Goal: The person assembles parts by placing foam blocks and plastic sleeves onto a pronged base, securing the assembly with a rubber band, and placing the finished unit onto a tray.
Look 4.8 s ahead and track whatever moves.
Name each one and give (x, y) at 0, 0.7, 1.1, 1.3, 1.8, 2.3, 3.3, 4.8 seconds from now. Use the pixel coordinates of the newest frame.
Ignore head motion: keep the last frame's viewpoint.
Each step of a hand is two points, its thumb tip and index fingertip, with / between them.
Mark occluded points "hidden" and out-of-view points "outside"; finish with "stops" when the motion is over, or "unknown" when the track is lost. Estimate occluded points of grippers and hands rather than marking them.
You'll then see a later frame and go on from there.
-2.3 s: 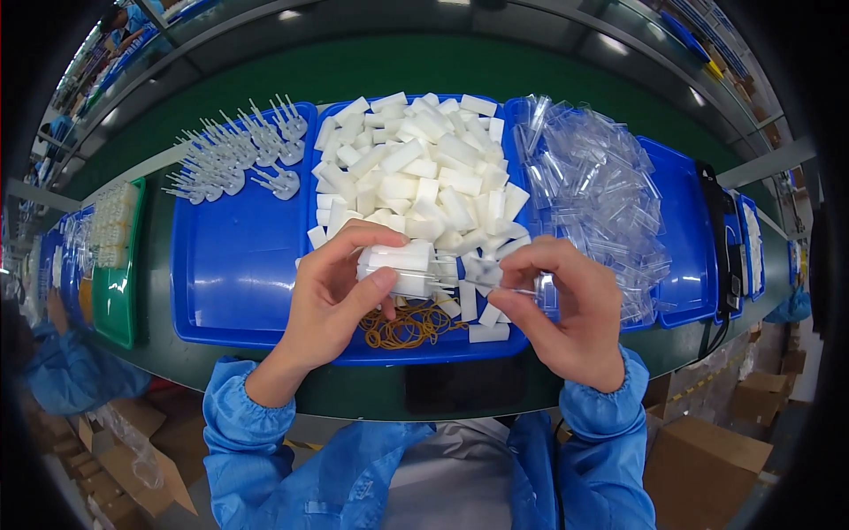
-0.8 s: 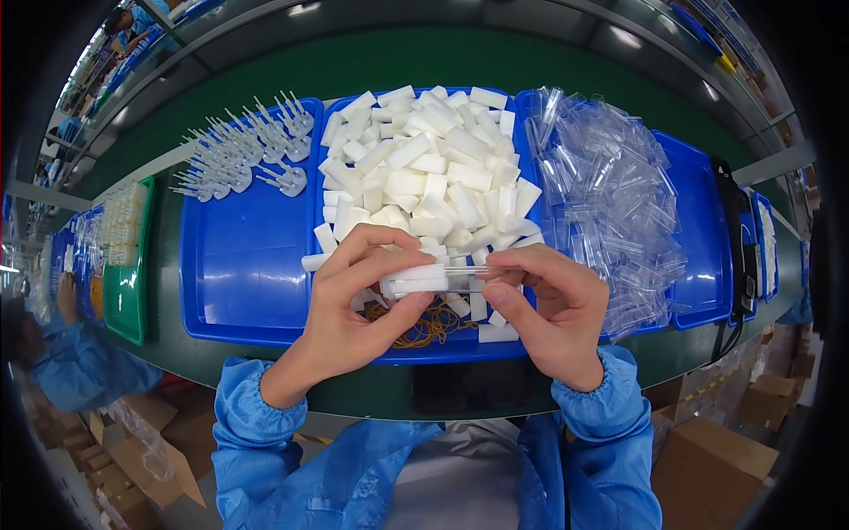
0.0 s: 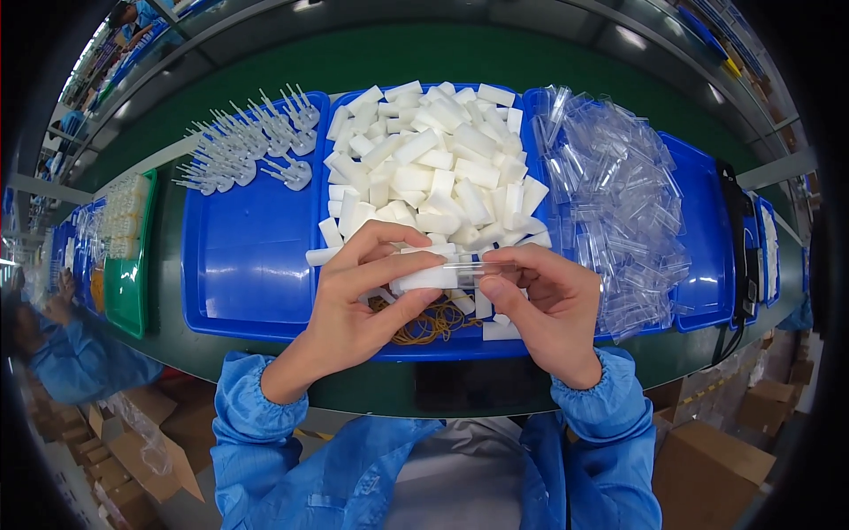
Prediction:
pronged base with white foam blocks: (427, 269) (443, 275) (449, 276) (419, 269) stops
clear plastic sleeve: (475, 273) (450, 295) (451, 293) (418, 281) hidden hidden hidden hidden
clear plastic sleeve: hidden hidden hidden hidden hidden (569, 284) (503, 281) (478, 277)
left hand: (432, 296)/(442, 260) (406, 275)/(429, 229) (406, 269)/(438, 249) (395, 262)/(408, 243) (407, 268)/(409, 245) (412, 273)/(414, 245) (421, 291)/(433, 243) (429, 294)/(440, 260)
right hand: (482, 287)/(485, 255) (487, 308)/(488, 270) (505, 294)/(510, 250) (606, 243)/(610, 220) (565, 298)/(565, 264) (564, 302)/(561, 272) (511, 277)/(510, 255) (488, 289)/(488, 264)

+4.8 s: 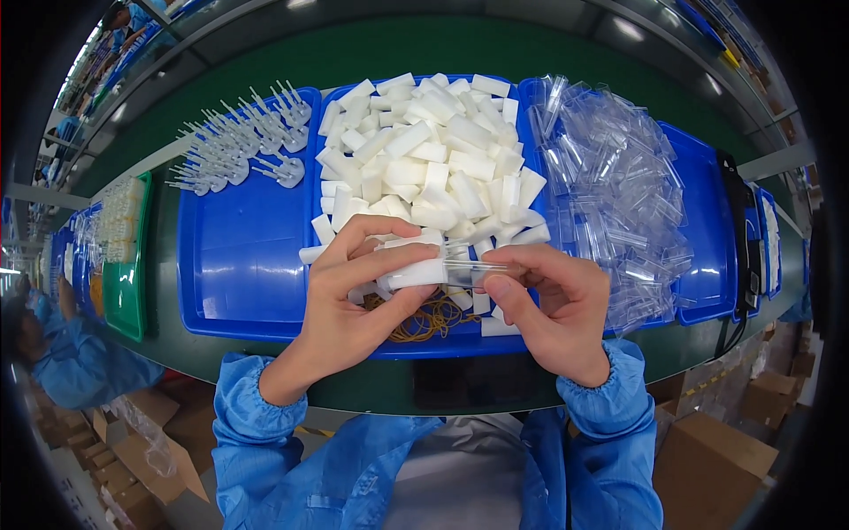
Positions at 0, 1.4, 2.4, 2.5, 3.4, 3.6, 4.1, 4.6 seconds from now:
pronged base with white foam blocks: (415, 265) (447, 276) (413, 248) (414, 248) (426, 261) (420, 266) stops
clear plastic sleeve: (475, 272) (453, 292) (417, 259) (419, 258) hidden hidden hidden hidden
clear plastic sleeve: hidden hidden hidden (577, 300) (496, 256) (485, 267) (492, 272) (482, 267)
left hand: (425, 290)/(436, 255) (410, 281)/(431, 220) (375, 230)/(401, 223) (372, 226)/(402, 221) (429, 291)/(430, 245) (433, 297)/(437, 247) (433, 301)/(443, 255) (436, 295)/(445, 254)
right hand: (485, 284)/(484, 259) (476, 312)/(475, 272) (587, 320)/(585, 303) (585, 319)/(583, 300) (508, 267)/(504, 242) (500, 278)/(493, 250) (506, 282)/(496, 255) (491, 279)/(485, 252)

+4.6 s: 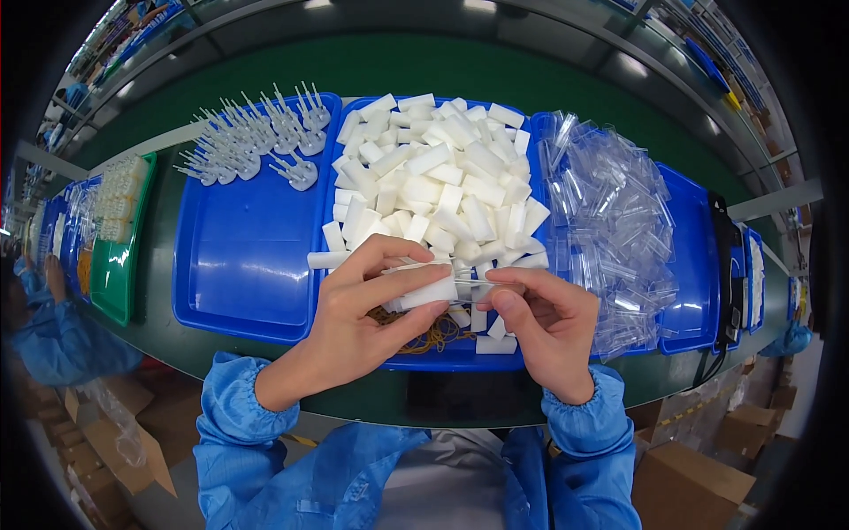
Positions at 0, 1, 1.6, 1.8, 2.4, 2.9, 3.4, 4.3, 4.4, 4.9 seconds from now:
pronged base with white foam blocks: (422, 285) (423, 285) (423, 285) (425, 286) (422, 286) (418, 286) (438, 276) (438, 274) (421, 267) (417, 278)
clear plastic sleeve: (486, 288) (487, 291) (483, 292) (480, 295) (475, 300) (465, 302) (472, 295) (442, 283) (427, 278) hidden
left hand: (439, 311)/(453, 272) (435, 309)/(453, 272) (432, 310)/(451, 280) (432, 312)/(453, 280) (428, 312)/(448, 283) (423, 313)/(448, 284) (396, 274)/(420, 223) (401, 262)/(431, 246) (395, 258)/(410, 245) (409, 277)/(424, 245)
right hand: (493, 300)/(489, 274) (492, 304)/(491, 277) (490, 300)/(483, 278) (483, 308)/(477, 280) (486, 316)/(488, 284) (480, 320)/(482, 288) (495, 316)/(508, 277) (530, 314)/(542, 271) (559, 321)/(565, 292) (565, 317)/(578, 308)

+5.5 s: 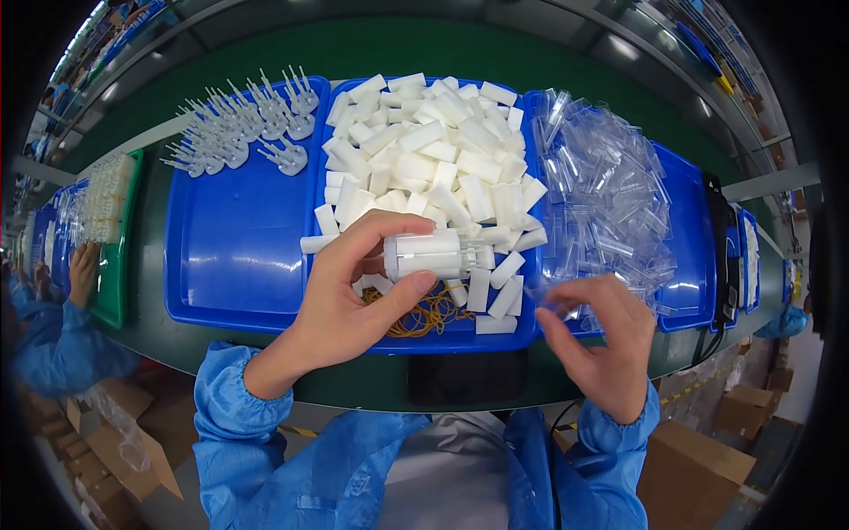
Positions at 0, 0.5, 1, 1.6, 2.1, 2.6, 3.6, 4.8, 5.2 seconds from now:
pronged base with white foam blocks: (426, 256) (424, 253) (427, 255) (428, 261) (427, 263) (423, 255) (456, 270) (442, 248) (383, 212)
clear plastic sleeve: (553, 301) (491, 250) (498, 255) (491, 270) (484, 266) (459, 261) (467, 267) (445, 245) hidden
left hand: (427, 279)/(430, 231) (426, 276)/(435, 232) (431, 282)/(440, 237) (433, 292)/(445, 251) (435, 291)/(445, 252) (426, 287)/(441, 247) (412, 273)/(445, 235) (403, 245)/(437, 220) (373, 208)/(371, 187)
right hand: (553, 306)/(562, 291) (508, 266)/(511, 240) (503, 268)/(506, 242) (493, 285)/(497, 257) (490, 282)/(495, 253) (487, 289)/(491, 250) (497, 304)/(506, 263) (494, 291)/(507, 246) (448, 285)/(433, 269)

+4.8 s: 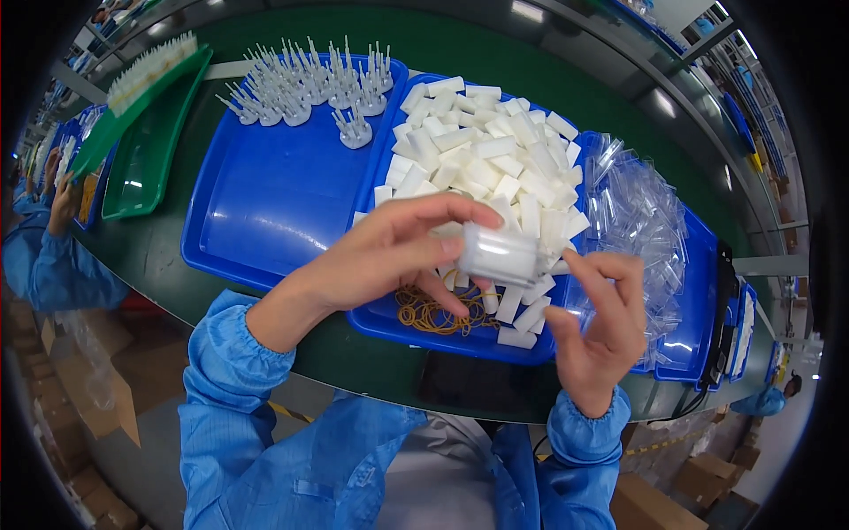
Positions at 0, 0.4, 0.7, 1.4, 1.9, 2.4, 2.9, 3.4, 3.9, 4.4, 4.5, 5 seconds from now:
pronged base with white foam blocks: (500, 254) (452, 206) (454, 205) (473, 233) (481, 226) (494, 240) (495, 299) (505, 239) (556, 235) (503, 320) (494, 320) (510, 307)
yellow rubber band: hidden (455, 281) (461, 278) (564, 297) (564, 278) (563, 276) (493, 300) (486, 324) (562, 325) (514, 323) (494, 318) (483, 304)
left hand: (469, 243)/(497, 228) (446, 201)/(444, 180) (449, 200)/(444, 181) (468, 229)/(465, 211) (484, 247)/(486, 206) (479, 240)/(486, 217) (487, 292)/(494, 270) (489, 228)/(489, 212) (540, 256)/(517, 207) (496, 358)/(501, 320) (484, 353)/(485, 302) (489, 338)/(524, 277)
right hand: (534, 305)/(560, 267) (483, 292)/(477, 273) (480, 289)/(474, 275) (586, 294)/(579, 298) (596, 274)/(585, 279) (539, 298)/(551, 251) (469, 334)/(509, 262) (477, 370)/(438, 373) (474, 417)/(635, 290) (541, 309)/(552, 239) (547, 313)/(561, 236) (486, 340)/(515, 275)

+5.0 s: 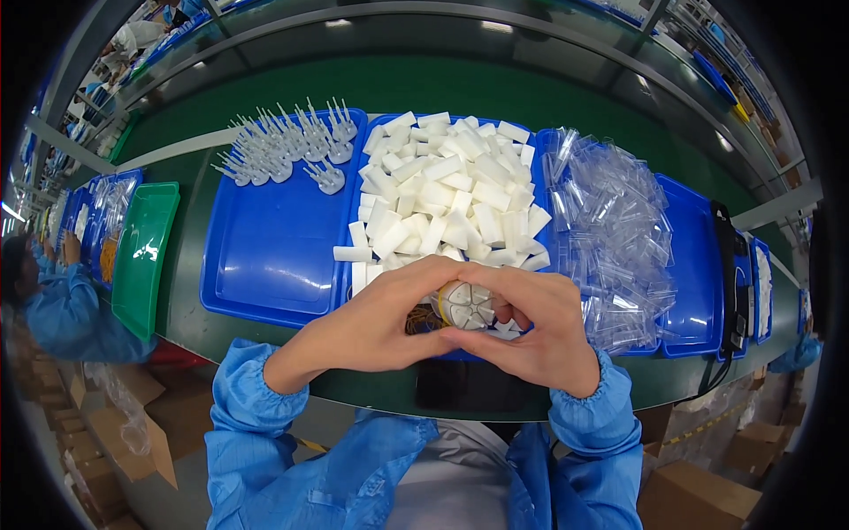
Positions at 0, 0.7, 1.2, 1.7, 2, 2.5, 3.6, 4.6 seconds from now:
pronged base with white foam blocks: (467, 305) (447, 285) (450, 291) (457, 290) (464, 280) (468, 287) (418, 298) (178, 173)
yellow rubber band: (442, 306) (451, 284) (458, 289) (470, 292) (470, 280) (475, 282) hidden hidden
left hand: (457, 337)/(478, 277) (437, 263)/(485, 280) (444, 276)/(487, 282) (464, 290)/(475, 272) (457, 279)/(468, 253) (460, 281)/(474, 259) (452, 312)/(444, 291) (179, 148)/(180, 152)
right hand: (451, 338)/(459, 275) (452, 327)/(466, 245) (459, 331)/(472, 252) (462, 327)/(472, 258) (453, 328)/(475, 246) (457, 324)/(482, 244) (452, 337)/(477, 254) unknown

